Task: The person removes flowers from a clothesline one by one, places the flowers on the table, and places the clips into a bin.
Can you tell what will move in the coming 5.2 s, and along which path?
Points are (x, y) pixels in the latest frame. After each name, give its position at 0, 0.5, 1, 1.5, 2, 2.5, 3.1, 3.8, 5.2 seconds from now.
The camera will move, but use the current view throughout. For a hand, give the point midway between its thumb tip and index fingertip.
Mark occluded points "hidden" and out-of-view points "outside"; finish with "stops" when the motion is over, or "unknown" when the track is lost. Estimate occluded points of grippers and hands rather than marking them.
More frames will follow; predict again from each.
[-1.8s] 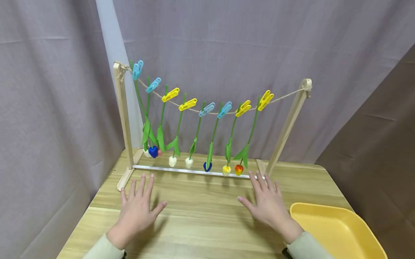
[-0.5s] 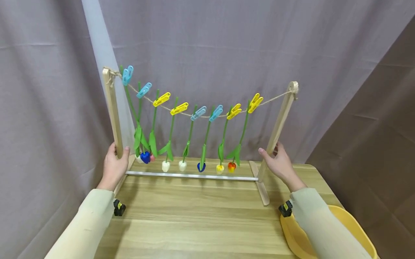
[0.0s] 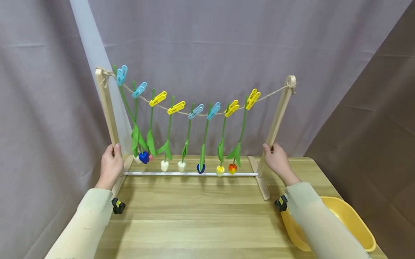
wooden clothesline rack: (191, 174) (190, 173) (190, 174) (191, 175) (194, 171) (193, 173) (193, 169) (193, 169) (193, 166)
left hand: (127, 145) (127, 149) (126, 147) (125, 147) (125, 148) (124, 151) (125, 148) (123, 152) (230, 153)
right hand: (272, 146) (272, 147) (272, 148) (271, 148) (270, 147) (270, 148) (269, 147) (270, 151) (268, 105)

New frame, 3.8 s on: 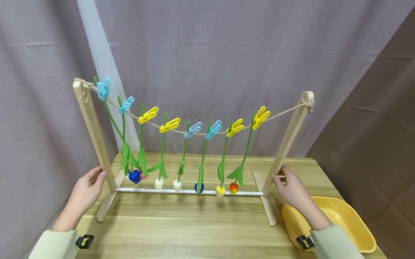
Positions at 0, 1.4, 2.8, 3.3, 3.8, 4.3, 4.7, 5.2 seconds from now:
red-orange tulip: (245, 157) (245, 157) (243, 163) (241, 165) (237, 169) (222, 184) (202, 195) (180, 208)
yellow clothespin: (261, 117) (261, 117) (260, 119) (262, 122) (266, 119) (268, 131) (267, 158) (275, 183)
left hand: (112, 168) (232, 178) (255, 149) (253, 153) (251, 160) (239, 175) (227, 185) (212, 202)
right hand: (280, 171) (280, 126) (267, 114) (268, 120) (275, 115) (278, 130) (272, 158) (280, 183)

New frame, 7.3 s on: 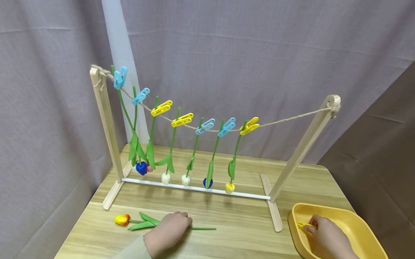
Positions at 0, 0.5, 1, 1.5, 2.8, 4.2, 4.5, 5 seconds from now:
yellow-white tulip: (233, 160) (233, 160) (233, 160) (233, 160) (233, 160) (244, 162) (243, 162) (243, 165)
left hand: (194, 225) (195, 226) (209, 223) (226, 205) (248, 171) (251, 143) (250, 143) (250, 147)
right hand: (312, 225) (311, 216) (298, 200) (283, 184) (269, 140) (256, 128) (256, 128) (259, 124)

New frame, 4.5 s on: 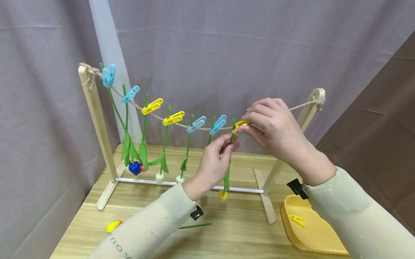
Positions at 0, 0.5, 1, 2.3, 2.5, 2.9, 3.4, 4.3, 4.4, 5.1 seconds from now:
yellow-white tulip: (230, 161) (229, 164) (226, 175) (182, 198) (179, 203) (168, 206) (155, 217) (151, 227) stops
yellow clothespin: (241, 127) (243, 123) (247, 128) (253, 156) (256, 165) (266, 178) (291, 200) (309, 219) (309, 220) (309, 224)
left hand: (242, 141) (243, 146) (242, 156) (216, 189) (213, 195) (204, 206) (193, 221) (187, 229) (186, 228) (190, 231)
right hand: (247, 127) (249, 123) (254, 130) (256, 158) (260, 165) (273, 178) (297, 200) (312, 217) stops

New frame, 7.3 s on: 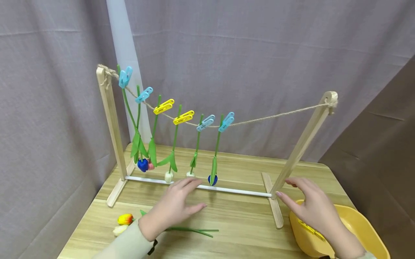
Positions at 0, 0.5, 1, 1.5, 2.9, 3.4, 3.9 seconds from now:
blue tulip: (216, 153) (216, 153) (216, 153) (216, 153) (215, 161) stops
light blue clothespin: (226, 122) (226, 122) (226, 122) (226, 122) (226, 128) (227, 131) (226, 132)
left hand: (213, 192) (218, 175) (225, 162) (229, 155) (227, 145) (227, 147) (227, 148)
right hand: (287, 188) (266, 163) (249, 141) (235, 125) (235, 122) (233, 126) (234, 127)

